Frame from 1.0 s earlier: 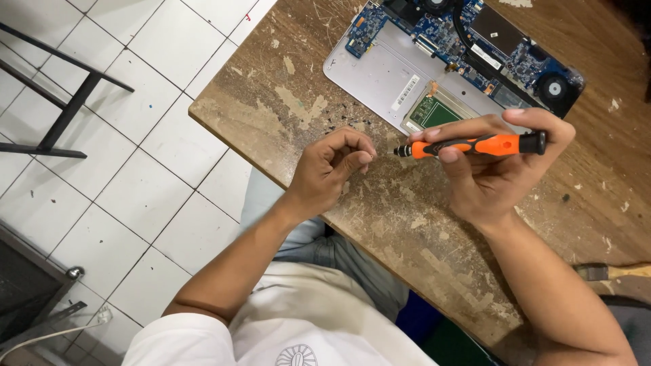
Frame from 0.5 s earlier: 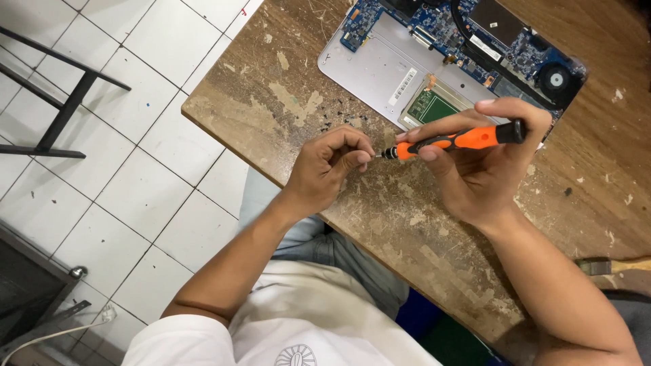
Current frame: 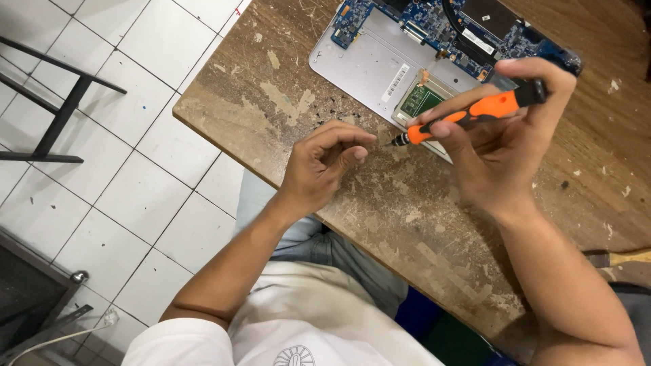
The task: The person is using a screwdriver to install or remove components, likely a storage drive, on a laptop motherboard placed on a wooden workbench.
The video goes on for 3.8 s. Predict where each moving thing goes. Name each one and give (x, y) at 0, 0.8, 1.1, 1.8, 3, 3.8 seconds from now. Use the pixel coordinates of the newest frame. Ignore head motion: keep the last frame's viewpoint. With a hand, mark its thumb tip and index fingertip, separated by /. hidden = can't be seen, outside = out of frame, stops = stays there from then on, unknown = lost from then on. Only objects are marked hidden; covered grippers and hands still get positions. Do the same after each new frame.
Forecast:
orange and black screwdriver: (470, 114) (433, 92) (426, 94) (415, 98) (427, 89) (417, 90)
left hand: (365, 152)/(372, 144) (400, 164)/(385, 114) (400, 162)/(386, 111) (397, 161)/(384, 114) (401, 161)/(387, 112) (401, 165)/(387, 113)
right hand: (437, 114)/(499, 81) (410, 105)/(446, 59) (423, 103)/(435, 62) (412, 111)/(427, 81) (405, 108)/(448, 63) (399, 112)/(431, 70)

